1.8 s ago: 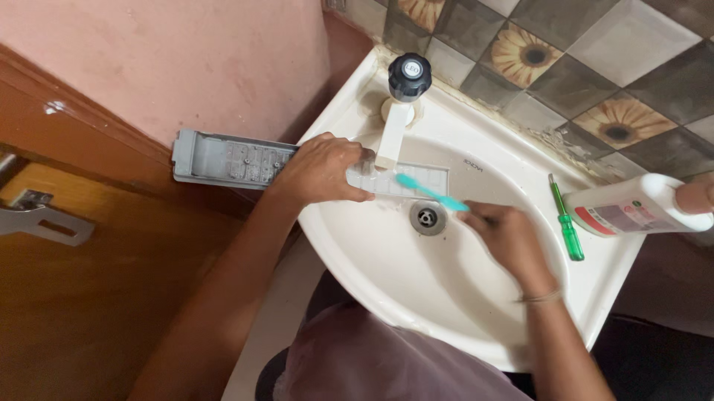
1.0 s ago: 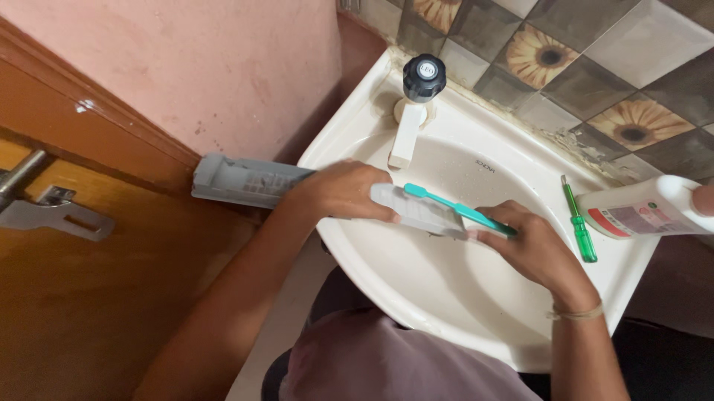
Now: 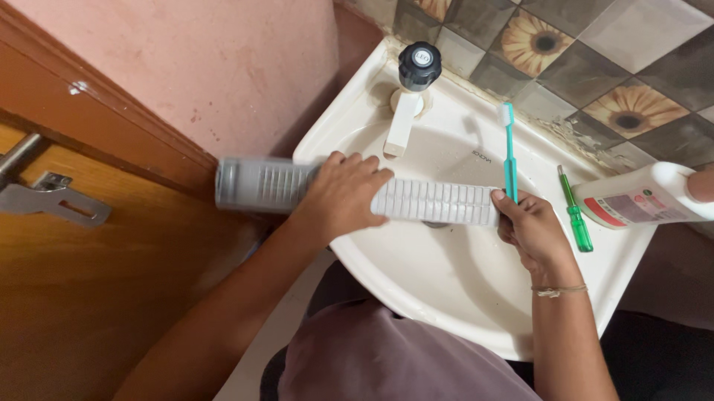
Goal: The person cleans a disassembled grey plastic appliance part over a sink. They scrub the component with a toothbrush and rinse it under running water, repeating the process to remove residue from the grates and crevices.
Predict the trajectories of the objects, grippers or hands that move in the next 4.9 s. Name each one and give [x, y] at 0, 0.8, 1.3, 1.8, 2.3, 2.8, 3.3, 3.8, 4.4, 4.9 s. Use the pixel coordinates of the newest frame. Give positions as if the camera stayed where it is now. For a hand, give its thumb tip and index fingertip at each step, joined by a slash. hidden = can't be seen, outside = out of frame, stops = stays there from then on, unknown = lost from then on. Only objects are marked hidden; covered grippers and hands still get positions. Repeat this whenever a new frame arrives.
grey and white hinged plastic lint filter: [359, 195] [345, 170] [343, 168] [345, 169] [343, 166] [367, 178] [396, 200] [457, 236] [476, 225] [474, 244]
teal toothbrush: [510, 163] [437, 183] [431, 178] [434, 185] [428, 193] [467, 171] [454, 202] [504, 241] [501, 226] [485, 269]
left hand: [383, 226]/[388, 176] [378, 195]/[370, 165] [378, 196]/[374, 164] [380, 193]/[374, 165] [374, 192]/[369, 153] [393, 208]/[398, 169] [392, 211]/[415, 168] [380, 235]/[383, 180] [404, 216]/[414, 164] [414, 212]/[424, 201]
right hand: [495, 189]/[490, 204] [449, 195]/[454, 195] [453, 191]/[456, 185] [446, 191]/[451, 201] [439, 201]/[440, 198] [456, 218]/[475, 179] [461, 250]/[473, 212] [517, 281]/[532, 240] [501, 249]/[518, 247] [493, 273]/[513, 262]

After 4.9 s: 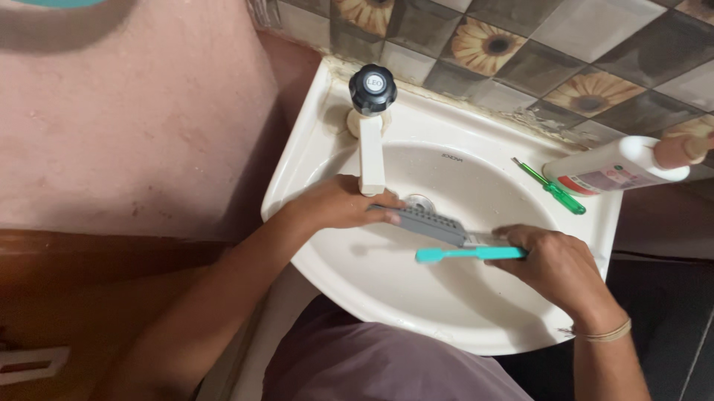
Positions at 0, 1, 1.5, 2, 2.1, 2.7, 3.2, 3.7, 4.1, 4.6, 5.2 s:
grey and white hinged plastic lint filter: [464, 238] [464, 243] [458, 234] [443, 221] [436, 221] [430, 225] [436, 223] [435, 219] stops
teal toothbrush: [477, 253] [459, 125] [441, 124] stops
green screwdriver: [550, 186] [550, 186] [544, 181] [542, 169] [486, 184] [427, 224] [426, 229] stops
left hand: [398, 222]/[404, 206] [380, 208]/[375, 194] [380, 203]/[370, 199] [360, 189]/[360, 185] stops
right hand: [488, 262]/[504, 245] [479, 135]/[485, 129] [542, 178]/[545, 170] [536, 181]/[535, 177] [495, 201]/[496, 185] [429, 230]/[424, 213] [429, 237]/[424, 222] [430, 233]/[425, 219] [430, 236]/[424, 222] [428, 235]/[423, 221] [432, 238]/[428, 225]

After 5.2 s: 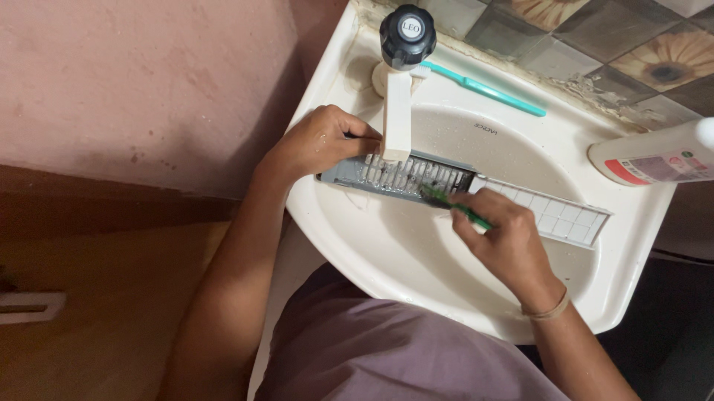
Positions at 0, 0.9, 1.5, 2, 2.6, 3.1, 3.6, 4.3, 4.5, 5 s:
green screwdriver: [455, 205] [454, 208] [450, 214] [464, 213] [463, 210] [463, 214] [471, 202] [599, 155] [605, 157] [510, 218]
right hand: [458, 213]/[455, 199] [454, 217]/[451, 201] [451, 223]/[446, 207] [466, 224]/[459, 207] [466, 222]/[460, 205] [465, 223]/[459, 206] [468, 212]/[465, 194] [594, 165]/[604, 159] [604, 162]/[618, 164] [507, 231]/[509, 217]

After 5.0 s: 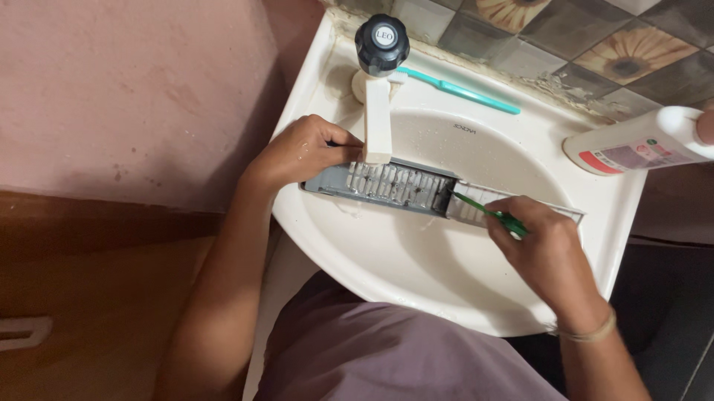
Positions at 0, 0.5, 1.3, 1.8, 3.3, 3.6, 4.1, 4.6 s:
grey and white hinged plastic lint filter: [451, 198] [447, 198] [442, 196] [438, 194] [438, 198] stops
green screwdriver: [491, 214] [466, 220] [468, 207] [441, 184] [456, 181] [470, 189] [499, 181] [584, 171]
right hand: [489, 226]/[491, 212] [471, 228]/[466, 220] [468, 211]/[468, 204] [434, 193]/[438, 181] [454, 181]/[458, 177] [473, 184]/[479, 182] [497, 179]/[496, 173] [585, 179]/[592, 169]

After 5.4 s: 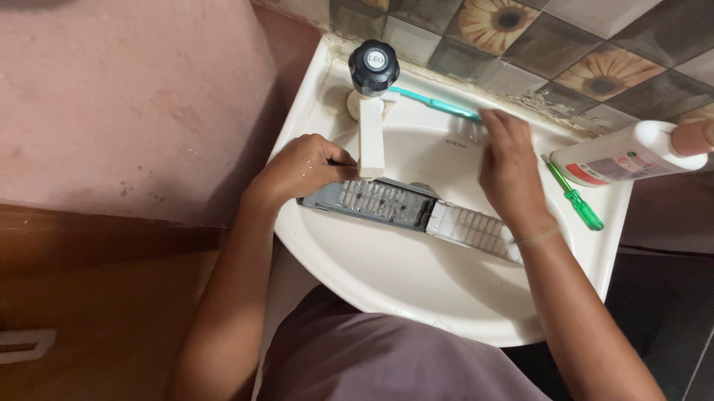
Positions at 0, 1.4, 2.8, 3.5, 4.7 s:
grey and white hinged plastic lint filter: [432, 216] [408, 216] [418, 217] [401, 232] [416, 239]
teal toothbrush: [443, 106] [410, 185] [412, 203] [404, 217] [401, 205]
left hand: [355, 178]/[353, 170] [298, 138]/[341, 134] [307, 126]/[348, 126] [314, 123]/[350, 128] [331, 134]/[374, 142]
right hand: [491, 138]/[480, 103] [401, 195]/[407, 190] [429, 217]/[420, 198] [425, 225]/[416, 211] [421, 218]/[411, 200]

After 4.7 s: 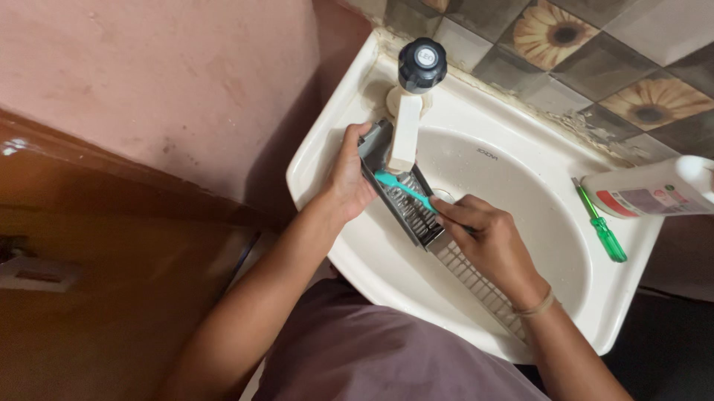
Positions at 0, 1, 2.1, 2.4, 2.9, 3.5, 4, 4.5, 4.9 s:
grey and white hinged plastic lint filter: [436, 238] [435, 240] [427, 229] [424, 219] [403, 193] [403, 198] [408, 198] [409, 195] [405, 182]
teal toothbrush: [427, 202] [432, 202] [444, 187] [426, 175] [400, 144] [379, 115] [447, 205] [435, 202] [431, 196]
left hand: [367, 122]/[407, 137] [369, 124]/[409, 137] [365, 113]/[383, 122] [324, 97]/[361, 101] [344, 130]/[360, 132] [341, 131]/[365, 140] [360, 144]/[370, 144] [355, 143]/[368, 147] [348, 150]/[361, 148]
right hand: [446, 217]/[437, 199] [446, 213]/[439, 201] [439, 213]/[436, 196] [422, 198]/[419, 192] [401, 182]/[399, 178] [376, 161]/[372, 163] [461, 222]/[457, 213] [448, 216]/[449, 203] [441, 212]/[442, 198]

